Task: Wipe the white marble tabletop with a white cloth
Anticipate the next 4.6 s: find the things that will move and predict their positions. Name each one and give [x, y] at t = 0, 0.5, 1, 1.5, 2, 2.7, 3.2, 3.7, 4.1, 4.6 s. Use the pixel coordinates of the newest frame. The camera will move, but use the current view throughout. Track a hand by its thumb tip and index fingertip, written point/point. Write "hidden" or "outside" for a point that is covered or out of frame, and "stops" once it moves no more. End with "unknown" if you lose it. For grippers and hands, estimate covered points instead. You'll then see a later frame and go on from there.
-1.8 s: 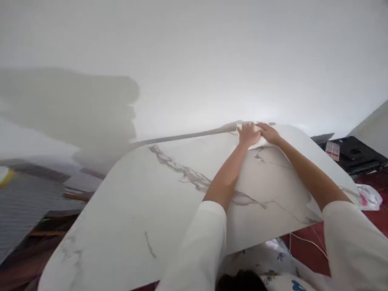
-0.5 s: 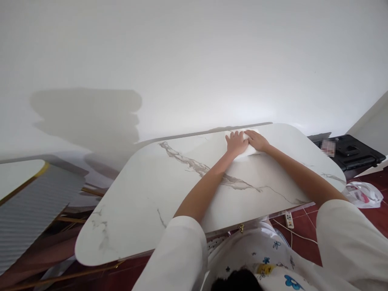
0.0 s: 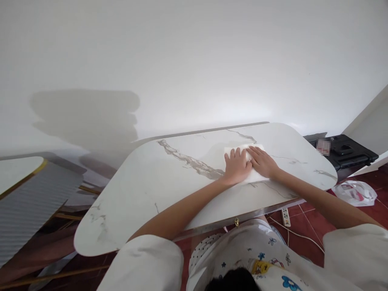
white cloth: [248, 163] [252, 180] [245, 195] [234, 181] [228, 151] [224, 136] [216, 137] [214, 140] [213, 154] [212, 194]
left hand: [248, 160]/[246, 150] [253, 181]/[251, 165] [244, 198]/[246, 178] [232, 181]/[234, 167] [225, 146]/[229, 139] [220, 130]/[223, 127] [213, 131]/[217, 127] [211, 135]/[215, 130] [209, 151]/[214, 144] [209, 193]/[214, 177]
right hand: [251, 158]/[246, 149] [258, 177]/[252, 163] [249, 194]/[243, 172] [237, 178]/[231, 166] [231, 144]/[226, 141] [227, 130]/[224, 126] [218, 131]/[217, 128] [216, 133]/[213, 130] [215, 149]/[212, 144] [214, 191]/[211, 175]

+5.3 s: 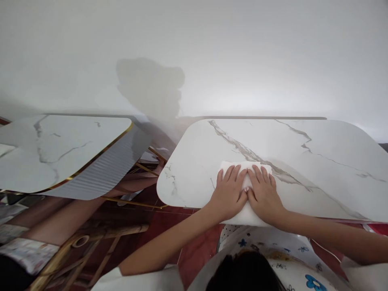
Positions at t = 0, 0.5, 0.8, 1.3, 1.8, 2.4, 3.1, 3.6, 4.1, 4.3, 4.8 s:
white cloth: [246, 190] [245, 153] [243, 142] [241, 132] [239, 125] [234, 125] [232, 132] [231, 145] [236, 173] [238, 186] [227, 194]
left hand: [243, 189]/[249, 171] [242, 152]/[244, 143] [240, 138]/[244, 133] [238, 127]/[242, 121] [237, 122]/[241, 116] [232, 122]/[237, 115] [230, 129]/[235, 121] [229, 140]/[233, 132] [234, 171]/[238, 155] [236, 185]/[239, 166] [227, 191]/[232, 171]
right hand: [248, 188]/[245, 171] [248, 151]/[244, 142] [246, 138]/[243, 132] [243, 127]/[242, 120] [242, 121]/[240, 115] [237, 121]/[236, 115] [235, 128]/[235, 120] [234, 140]/[233, 131] [238, 170]/[237, 155] [239, 185]/[238, 167] [230, 191]/[229, 171]

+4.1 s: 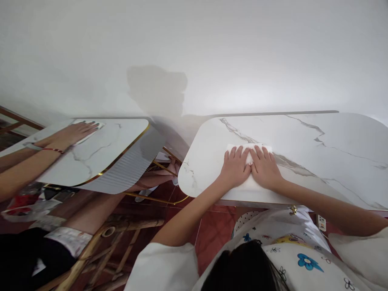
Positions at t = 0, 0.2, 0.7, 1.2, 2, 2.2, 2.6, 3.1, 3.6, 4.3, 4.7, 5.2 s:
white cloth: [249, 167] [252, 178] [242, 185] [236, 181] [234, 142] [233, 134] [232, 125] [231, 122] [224, 123] [222, 128] [220, 142] [213, 164]
left hand: [248, 164]/[250, 149] [250, 177]/[252, 159] [242, 183]/[246, 165] [232, 178]/[234, 162] [232, 137]/[237, 130] [230, 130]/[235, 123] [229, 121]/[233, 115] [228, 118]/[232, 112] [222, 118]/[227, 113] [221, 124]/[226, 117] [218, 137]/[223, 128] [211, 160]/[214, 147]
right hand: [251, 163]/[249, 149] [253, 177]/[251, 160] [245, 183]/[243, 164] [238, 177]/[234, 163] [237, 137]/[235, 129] [236, 129]/[233, 123] [234, 120]/[232, 116] [233, 117]/[231, 114] [226, 116]/[227, 114] [225, 123]/[225, 117] [222, 137]/[223, 129] [215, 160]/[216, 147]

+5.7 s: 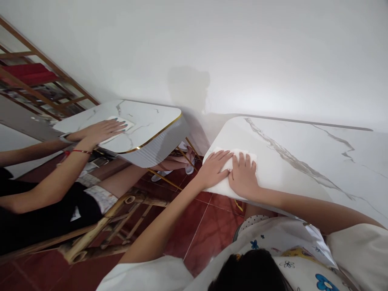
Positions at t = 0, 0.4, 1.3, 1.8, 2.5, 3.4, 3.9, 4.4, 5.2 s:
white cloth: [230, 171] [218, 167] [224, 143] [232, 130] [237, 124] [242, 132] [233, 156] [233, 173] [253, 178]
left hand: [228, 169]/[233, 155] [217, 163]/[222, 150] [223, 138]/[227, 130] [231, 126]/[235, 119] [237, 120]/[240, 114] [241, 129]/[246, 123] [232, 153]/[237, 141] [230, 171]/[236, 155] [251, 174]/[253, 159]
right hand: [232, 170]/[234, 156] [219, 164]/[222, 151] [226, 138]/[227, 130] [234, 126]/[234, 120] [240, 119]/[240, 114] [244, 130]/[248, 124] [236, 155]/[240, 144] [235, 173]/[238, 158] [256, 176]/[253, 162]

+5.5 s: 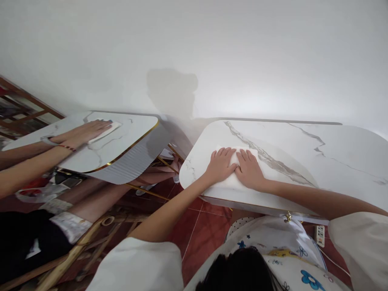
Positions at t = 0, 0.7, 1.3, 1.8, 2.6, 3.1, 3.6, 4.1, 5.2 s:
white cloth: [235, 170] [234, 147] [235, 131] [237, 126] [247, 127] [248, 137] [241, 154] [235, 166] [240, 184]
left hand: [233, 163]/[237, 151] [232, 140]/[235, 134] [233, 125]/[236, 121] [235, 121]/[237, 117] [246, 123]/[248, 117] [247, 132]/[250, 126] [241, 147]/[244, 138] [232, 162]/[235, 150] [237, 180]/[239, 167]
right hand: [238, 165]/[236, 153] [236, 142]/[237, 135] [238, 126]/[236, 123] [239, 122]/[238, 120] [250, 123]/[249, 119] [251, 133]/[251, 127] [244, 149]/[246, 139] [236, 165]/[237, 151] [242, 183]/[238, 168]

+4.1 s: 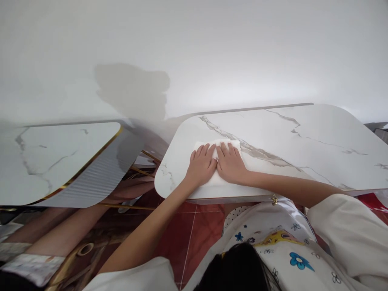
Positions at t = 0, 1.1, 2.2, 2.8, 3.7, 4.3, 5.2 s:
white cloth: [217, 162] [224, 180] [244, 168] [238, 141] [236, 120] [245, 118] [247, 125]
left hand: [213, 158]/[215, 146] [220, 177]/[221, 163] [240, 164]/[239, 152] [236, 135]/[238, 129] [233, 115]/[235, 111] [242, 113]/[243, 111] [245, 121]/[246, 117]
right hand: [218, 161]/[217, 147] [225, 179]/[220, 164] [246, 165]/[241, 153] [241, 137]/[237, 129] [238, 115]/[235, 111] [247, 114]/[243, 110] [250, 121]/[247, 115]

